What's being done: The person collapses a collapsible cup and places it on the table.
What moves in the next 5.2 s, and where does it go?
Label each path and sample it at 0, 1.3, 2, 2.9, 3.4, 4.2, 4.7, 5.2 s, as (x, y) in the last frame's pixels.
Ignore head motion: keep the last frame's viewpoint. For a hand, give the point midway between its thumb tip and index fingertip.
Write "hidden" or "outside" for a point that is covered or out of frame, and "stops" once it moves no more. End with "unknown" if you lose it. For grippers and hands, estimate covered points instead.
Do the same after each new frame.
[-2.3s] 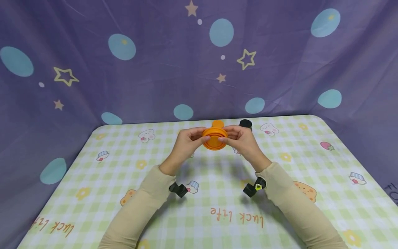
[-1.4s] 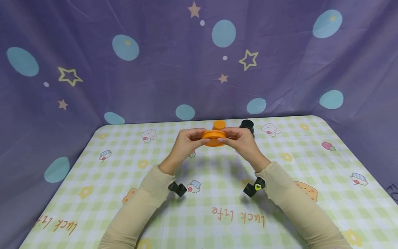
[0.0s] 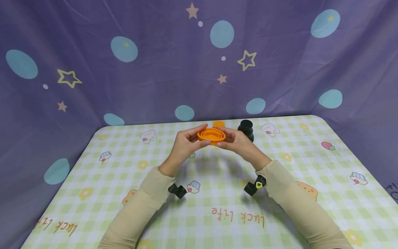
orange collapsible cup: (211, 136) (210, 137) (209, 143) (201, 136) (195, 131) (190, 133) (192, 138) (194, 139)
orange collapsible cup: (219, 125) (219, 125) (219, 125) (219, 125) (217, 134) stops
left hand: (204, 133) (203, 133) (202, 138) (195, 133) (189, 129) (183, 131) (187, 136) (188, 137)
right hand: (211, 135) (209, 136) (208, 140) (207, 137) (217, 131) stops

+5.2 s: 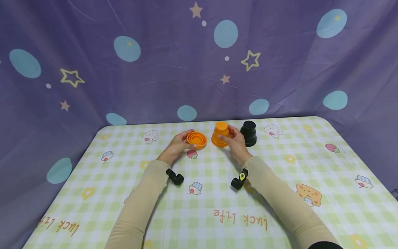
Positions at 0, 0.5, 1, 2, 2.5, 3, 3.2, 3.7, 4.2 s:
orange collapsible cup: (221, 134) (221, 134) (223, 135) (218, 145) (217, 147) (217, 147) (216, 148) (214, 148) (212, 148)
left hand: (190, 138) (189, 138) (189, 137) (199, 135) (204, 140) (204, 140) (204, 140) stops
right hand: (218, 130) (217, 131) (218, 131) (214, 141) (213, 144) (212, 144) (211, 145) (211, 146) (215, 144)

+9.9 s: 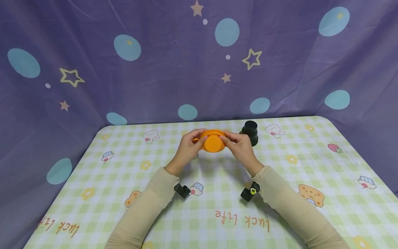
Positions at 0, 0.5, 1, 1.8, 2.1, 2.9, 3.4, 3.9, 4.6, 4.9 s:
orange collapsible cup: (213, 141) (214, 149) (214, 149) (216, 141) (214, 141) (216, 147) (215, 149) (215, 149) (220, 140) (219, 141)
right hand: (215, 134) (213, 139) (212, 141) (217, 134) (215, 134) (215, 137) (213, 142) (215, 144) (221, 135) (219, 136)

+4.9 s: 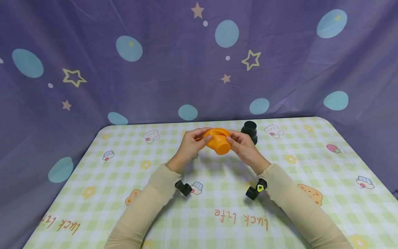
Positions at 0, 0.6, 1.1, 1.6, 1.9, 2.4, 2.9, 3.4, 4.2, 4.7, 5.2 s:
orange collapsible cup: (218, 140) (216, 140) (218, 148) (219, 151) (221, 143) (219, 144) (219, 144) (219, 144) (219, 146) (219, 146) (220, 142)
left hand: (208, 133) (208, 133) (212, 138) (213, 138) (209, 132) (209, 133) (211, 133) (211, 135) (215, 141) (215, 141) (215, 133)
right hand: (219, 135) (218, 136) (215, 142) (216, 147) (219, 141) (218, 142) (219, 142) (219, 139) (217, 142) (217, 141) (218, 137)

